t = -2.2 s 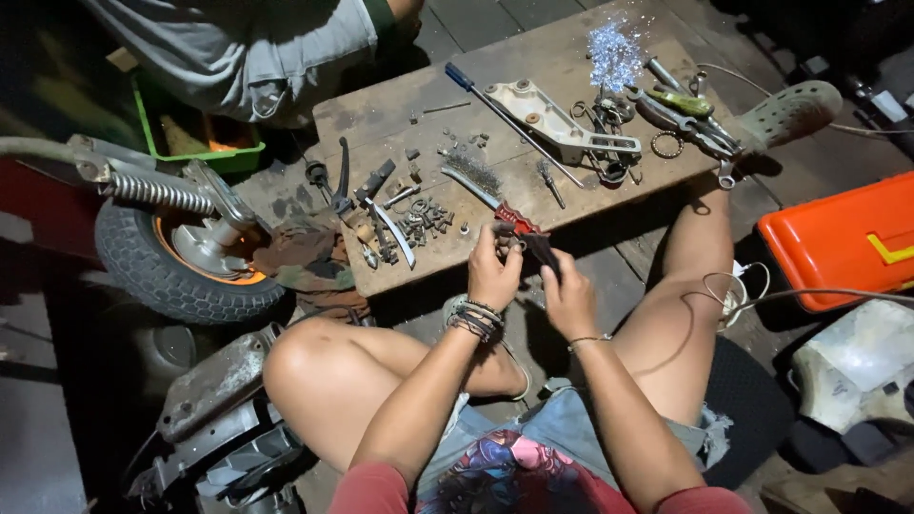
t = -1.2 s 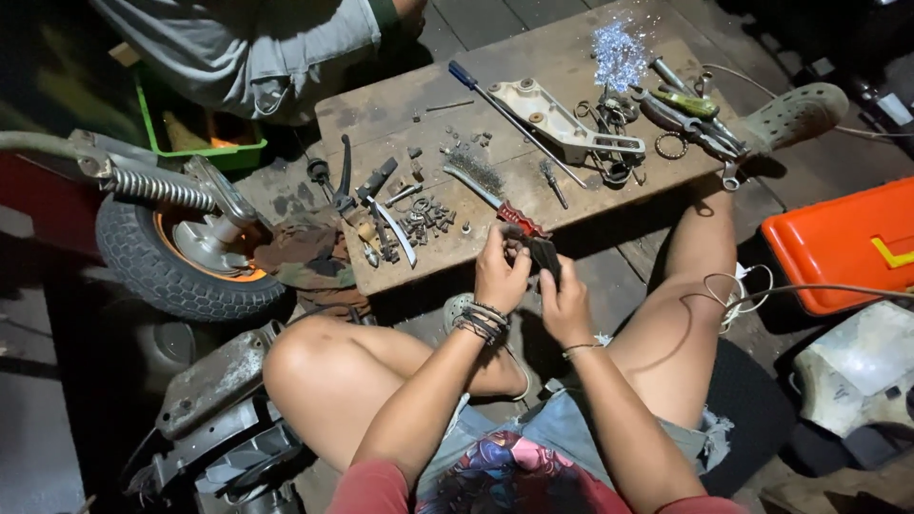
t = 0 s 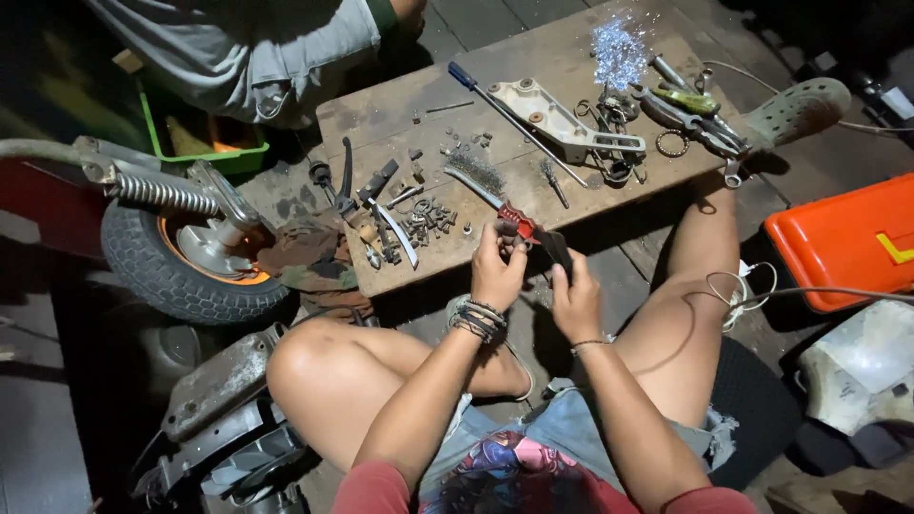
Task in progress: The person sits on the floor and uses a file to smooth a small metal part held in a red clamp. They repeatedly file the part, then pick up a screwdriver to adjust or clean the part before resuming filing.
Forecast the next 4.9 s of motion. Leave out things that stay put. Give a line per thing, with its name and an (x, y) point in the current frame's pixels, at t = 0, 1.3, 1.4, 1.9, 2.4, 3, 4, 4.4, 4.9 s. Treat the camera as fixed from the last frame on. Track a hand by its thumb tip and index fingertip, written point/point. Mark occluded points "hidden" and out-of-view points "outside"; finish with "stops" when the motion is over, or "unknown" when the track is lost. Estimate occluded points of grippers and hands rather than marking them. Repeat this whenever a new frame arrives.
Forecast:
dark folded sandpaper: (557, 251) (546, 255) (548, 255) (541, 255) (548, 256) (543, 248) (522, 225) (522, 225) (540, 238)
small metal bolt-like part: (510, 236) (504, 235) (505, 234) (510, 236) (515, 240) (504, 230) (474, 211) (488, 214) (487, 218)
left hand: (521, 247)/(514, 235) (518, 241)/(509, 230) (520, 240)/(511, 230) (523, 245)/(517, 234) (527, 251)/(521, 242) (517, 236)/(508, 221) (492, 216)/(472, 200) (508, 223)/(488, 204) (507, 221)/(476, 207)
right hand: (559, 269)/(558, 254) (549, 270)/(549, 255) (552, 272)/(551, 255) (545, 273)/(543, 258) (549, 272)/(549, 258) (545, 266)/(542, 250) (524, 245)/(524, 225) (527, 246)/(527, 224) (550, 261)/(547, 243)

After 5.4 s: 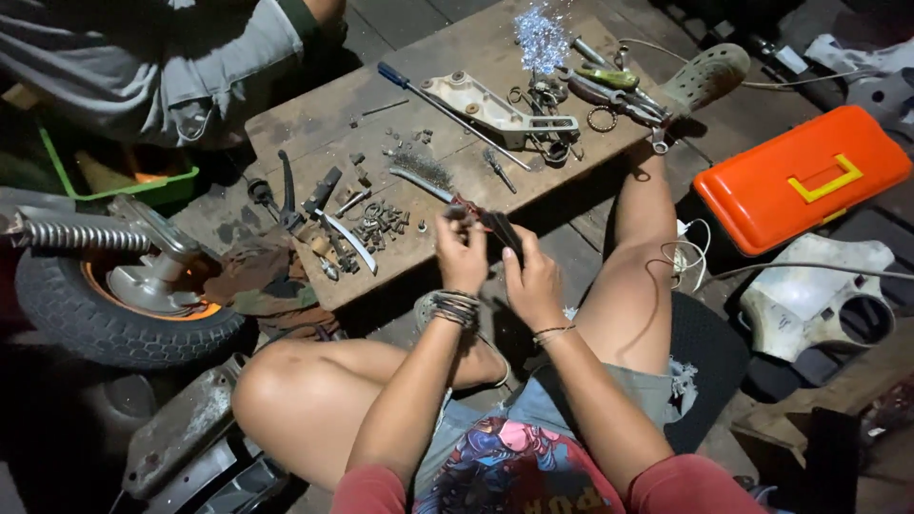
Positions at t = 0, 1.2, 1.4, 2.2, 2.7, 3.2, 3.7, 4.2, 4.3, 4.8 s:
dark folded sandpaper: (506, 234) (516, 231) (506, 234) (507, 245) (522, 241) (510, 246) (525, 237) (507, 243) (504, 246) (500, 251)
small metal bolt-like part: (458, 216) (463, 220) (464, 220) (476, 227) stops
left hand: (476, 225)/(461, 216) (480, 230)/(469, 212) (479, 231)/(469, 215) (488, 239)/(487, 226) (479, 233)/(480, 223) (486, 237)/(488, 228) (480, 233)/(481, 229) (483, 235)/(484, 227) (484, 235)/(483, 227) (478, 235)/(478, 236)
right hand: (511, 251)/(508, 231) (523, 249)/(518, 232) (512, 252)/(511, 236) (515, 261)/(511, 249) (527, 259)/(526, 242) (516, 259)/(516, 244) (530, 256)/(529, 243) (511, 261)/(508, 250) (508, 265)/(504, 254) (504, 267)/(498, 257)

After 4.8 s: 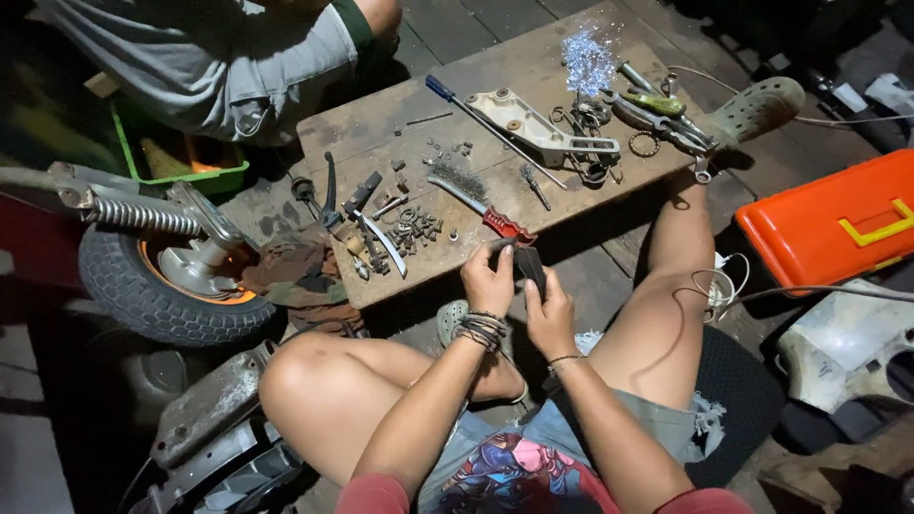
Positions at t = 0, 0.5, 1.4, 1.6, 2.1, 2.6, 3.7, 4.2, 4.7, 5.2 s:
dark folded sandpaper: (528, 267) (534, 265) (536, 245) (522, 218) (487, 193) stops
small metal bolt-like part: (501, 244) (499, 240) (440, 199) (429, 182) (439, 207) (444, 214) (491, 229) (488, 228) (489, 222) (493, 222)
small wire brush bit with metal shank: (534, 186) (534, 186) (534, 186) (534, 186) (534, 186) (526, 190) (530, 246) (529, 243) (538, 243) (539, 241)
left hand: (507, 250)/(507, 250) (498, 238)/(506, 236) (432, 196)/(440, 201) (431, 175)/(434, 179) (438, 199)/(440, 198) (443, 208)/(448, 211) (503, 231)/(499, 223) (497, 231)/(497, 226) (500, 232)/(491, 217) (505, 236)/(497, 221)
right hand: (531, 283)/(526, 273) (540, 282)/(536, 268) (548, 267)/(543, 244) (536, 240)/(533, 224) (498, 216)/(509, 207) (520, 205)/(528, 196) (538, 246)/(530, 239) (532, 244)/(532, 238) (541, 249)/(542, 243) (544, 242)/(538, 245)

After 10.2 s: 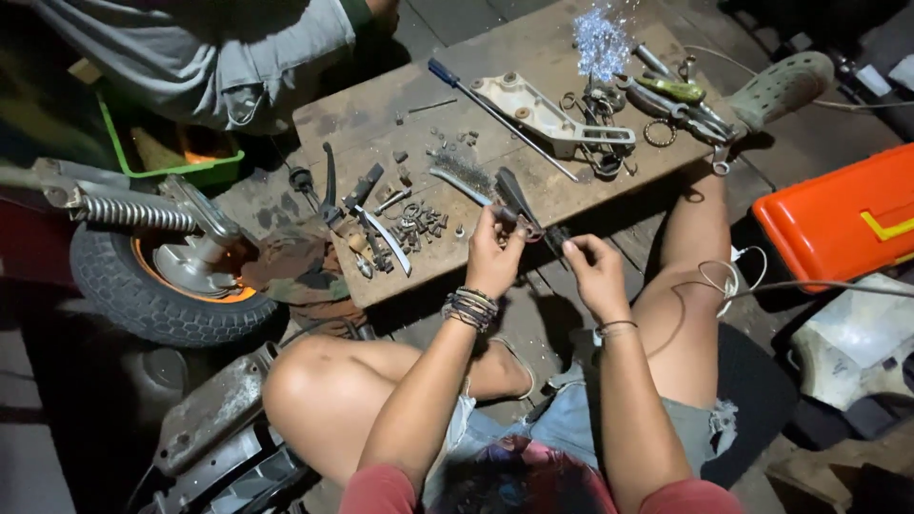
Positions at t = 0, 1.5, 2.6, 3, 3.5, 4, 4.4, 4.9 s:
left hand: (520, 230)/(512, 219) (526, 230)/(518, 213) (521, 224)/(528, 221) (512, 223)/(520, 222) (527, 231)/(534, 229) (524, 225)/(529, 225) stops
right hand: (569, 247)/(566, 248) (561, 240)/(561, 238) (560, 248)/(560, 251) (574, 240)/(567, 249) (553, 245)/(547, 249) (570, 239)/(565, 242) stops

